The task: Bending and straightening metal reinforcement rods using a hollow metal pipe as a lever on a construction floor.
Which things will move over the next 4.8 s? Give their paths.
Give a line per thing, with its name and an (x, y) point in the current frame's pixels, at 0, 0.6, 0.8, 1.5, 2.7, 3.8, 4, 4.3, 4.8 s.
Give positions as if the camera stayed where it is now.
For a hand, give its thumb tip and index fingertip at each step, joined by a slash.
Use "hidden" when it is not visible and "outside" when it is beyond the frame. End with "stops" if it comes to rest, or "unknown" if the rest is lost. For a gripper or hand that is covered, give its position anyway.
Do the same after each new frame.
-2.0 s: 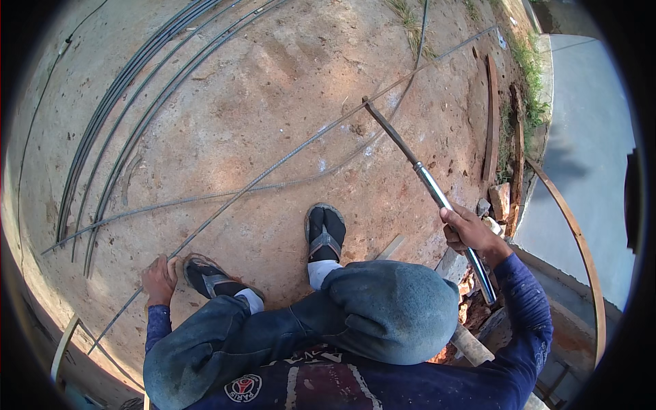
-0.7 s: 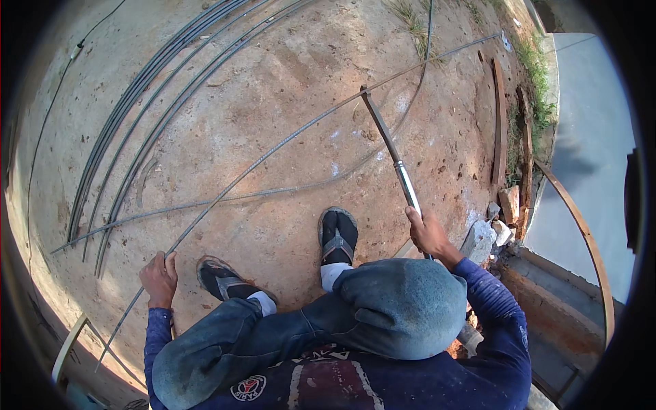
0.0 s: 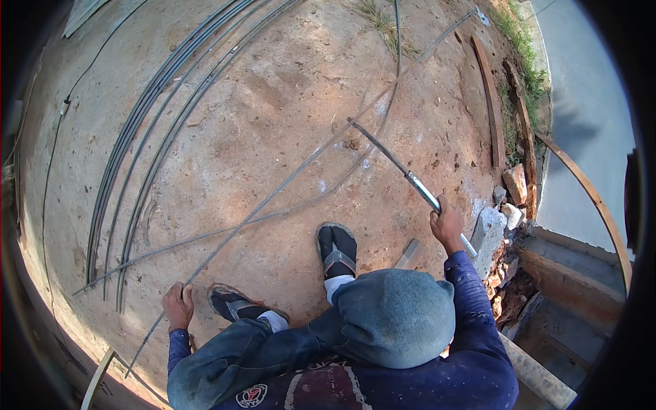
rebar bending lever with shiny pipe handle: (409, 176) (415, 166) (429, 162) (432, 188) hidden (413, 188) stops
long steel rebar rod: (287, 181) (283, 177) (283, 176) (301, 178) (191, 105) hidden hidden hidden hidden
long bent steel rebar rod: (330, 192) (330, 192) (330, 192) (330, 192) (330, 192) (193, 141) (261, 186) (374, 263) (366, 276)
left hand: (189, 284)/(182, 292) (187, 282)/(180, 292) (184, 281)/(176, 291) (206, 290)/(204, 305) (119, 262)/(113, 262) (95, 265)/(90, 263) (130, 321)/(124, 318) (142, 336)/(141, 332) (144, 336)/(145, 334)
right hand: (435, 212)/(438, 205) (442, 202)/(445, 195) (466, 196)/(463, 185) (469, 211)/(472, 203) (287, 37)/(291, 35) (251, 166)/(369, 120) (429, 159)/(572, 127) (395, 325)/(548, 261) (402, 343)/(473, 294)

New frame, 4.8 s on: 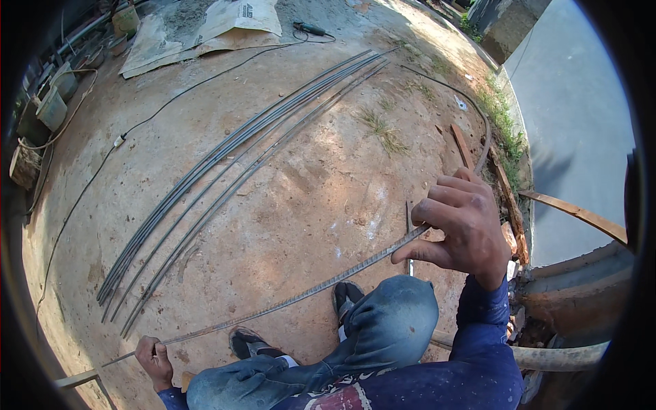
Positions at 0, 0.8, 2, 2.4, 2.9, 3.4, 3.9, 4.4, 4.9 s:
rebar bending lever with shiny pipe handle: (409, 256) (409, 256) (401, 246) (397, 230) (393, 237) (375, 251) (373, 247) (377, 250) (383, 242)
long bent steel rebar rod: (374, 258) (357, 289) (328, 238) (320, 226) (314, 232) (298, 240) (298, 243) (297, 242) (295, 239)
left hand: (161, 344)/(158, 349) (268, 318)/(259, 316) (239, 284)/(218, 285) (218, 279)/(195, 279) (206, 293)/(183, 289) (189, 297)/(172, 287) (200, 296)/(183, 293) (197, 299)/(180, 297) (188, 295)/(171, 288)
right hand: (399, 266)/(428, 227) (356, 286)/(357, 273) (420, 305)/(431, 297) (435, 278)/(445, 270) (439, 273)/(445, 263) (422, 282)/(426, 275) (406, 268)/(413, 265) (418, 268)/(428, 280) (422, 266)/(437, 275)

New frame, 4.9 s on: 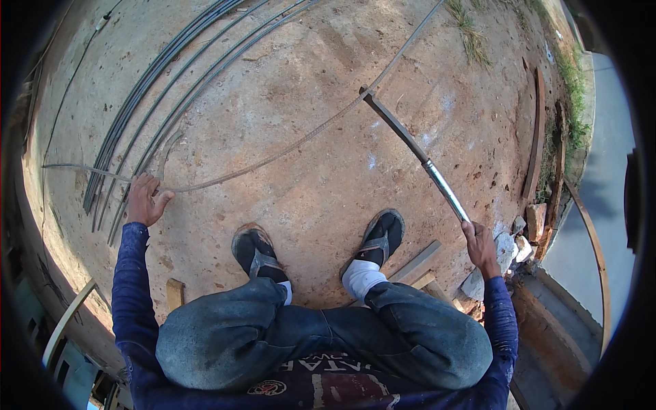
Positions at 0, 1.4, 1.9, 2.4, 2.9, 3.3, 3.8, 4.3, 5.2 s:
rebar bending lever with shiny pipe handle: (426, 163) (406, 144) (414, 140) (426, 140) (414, 151) (418, 155) (413, 149) (415, 151) (426, 159)
long bent steel rebar rod: (318, 130) (310, 107) (318, 101) (321, 101) (316, 91) (319, 93) (319, 77) (322, 93) (322, 128)
left hand: (172, 194)/(155, 184) (186, 168)/(169, 172) (180, 163)/(159, 169) (169, 172)/(147, 174) (148, 169)/(125, 172) (156, 171)/(132, 175) (152, 162)/(129, 170) (182, 171)/(159, 182) (201, 200)/(178, 209)
right hand: (463, 222)/(470, 237) (430, 207)/(434, 229) (444, 203)/(448, 215) (448, 209)/(458, 214) (443, 220)/(451, 222) (443, 228)/(451, 232) (430, 231)/(433, 248) (431, 224)/(432, 242) (454, 221)/(461, 226)

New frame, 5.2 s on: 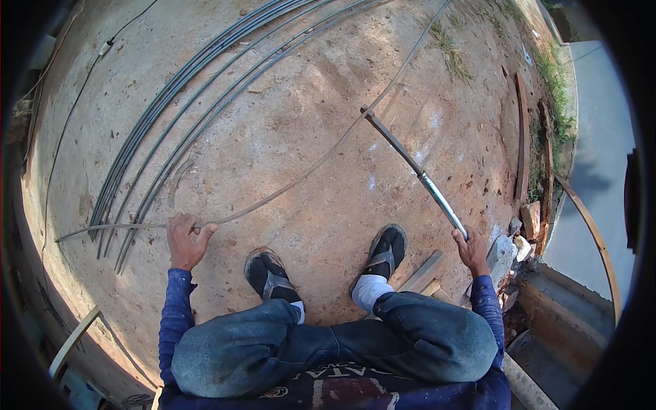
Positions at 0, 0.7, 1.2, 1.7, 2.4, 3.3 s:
rebar bending lever with shiny pipe handle: (422, 176) (408, 194) (418, 192) (412, 193) (408, 190) (413, 186)
left hand: (218, 224)/(194, 233) (227, 222)/(203, 227) (222, 222)/(197, 230) (210, 217)/(189, 221) (213, 218)/(190, 224) (227, 206)/(202, 218)
right hand: (453, 230)/(460, 235) (445, 247)/(453, 255) (456, 243)/(463, 253) (454, 242)/(462, 251) (450, 234)/(455, 243) (443, 246)/(445, 259)

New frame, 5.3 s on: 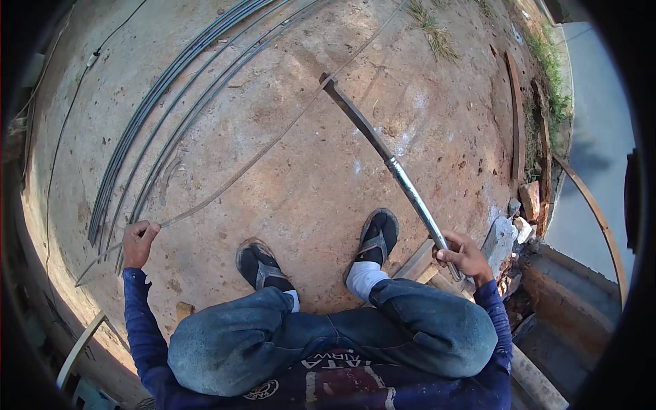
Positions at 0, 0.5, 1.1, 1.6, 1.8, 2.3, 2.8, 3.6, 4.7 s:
rebar bending lever with shiny pipe handle: (392, 162) (413, 156) (392, 190) (398, 181) (395, 180) (396, 174) (397, 182) (403, 178) (416, 173)
long bent steel rebar rod: (288, 127) (302, 145) (304, 156) (304, 160) (303, 159) (304, 157) (306, 159) (310, 160) (314, 163)
left hand: (160, 228)/(146, 243) (180, 232)/(161, 245) (199, 226)/(178, 236) (204, 226)/(179, 235) (205, 227)/(181, 236) (203, 228)/(180, 238) (206, 229)/(183, 239) (210, 233)/(184, 244) (211, 236)/(184, 249)
right hand: (439, 248)/(439, 234) (466, 229)/(475, 228) (454, 242)/(461, 252) (462, 232)/(471, 243) (459, 227)/(469, 238) (461, 219)/(472, 231) (457, 233)/(470, 244) (463, 239)/(478, 236) (468, 234)/(484, 231)

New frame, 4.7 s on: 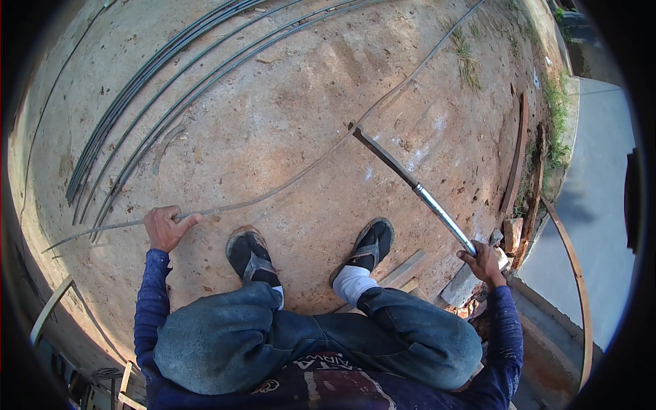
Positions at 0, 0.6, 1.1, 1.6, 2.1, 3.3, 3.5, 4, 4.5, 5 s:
rebar bending lever with shiny pipe handle: (417, 188) (414, 188) (422, 184) (421, 189) (409, 202) (412, 193) (427, 194) (445, 196) (436, 220) (417, 230)
long bent steel rebar rod: (323, 158) (322, 155) (328, 154) (328, 156) (325, 163) (324, 157) (328, 161) (334, 167) (337, 169) (331, 159)
left hand: (201, 216)/(168, 227) (194, 215)/(161, 225) (203, 217)/(170, 228) (201, 214)/(169, 226) (199, 231)/(169, 244) (199, 220)/(168, 230) (201, 222)/(170, 232) (208, 226)/(175, 236) (207, 227)/(173, 238) (195, 221)/(161, 233)
right hand: (457, 255)/(470, 254) (457, 248)/(466, 251) (464, 250)/(473, 249) (461, 250)/(469, 250) (451, 264)/(456, 263) (427, 229)/(439, 231) (445, 229)/(461, 231) (473, 227)/(481, 223) (454, 256)/(465, 256) (423, 285)/(436, 283)

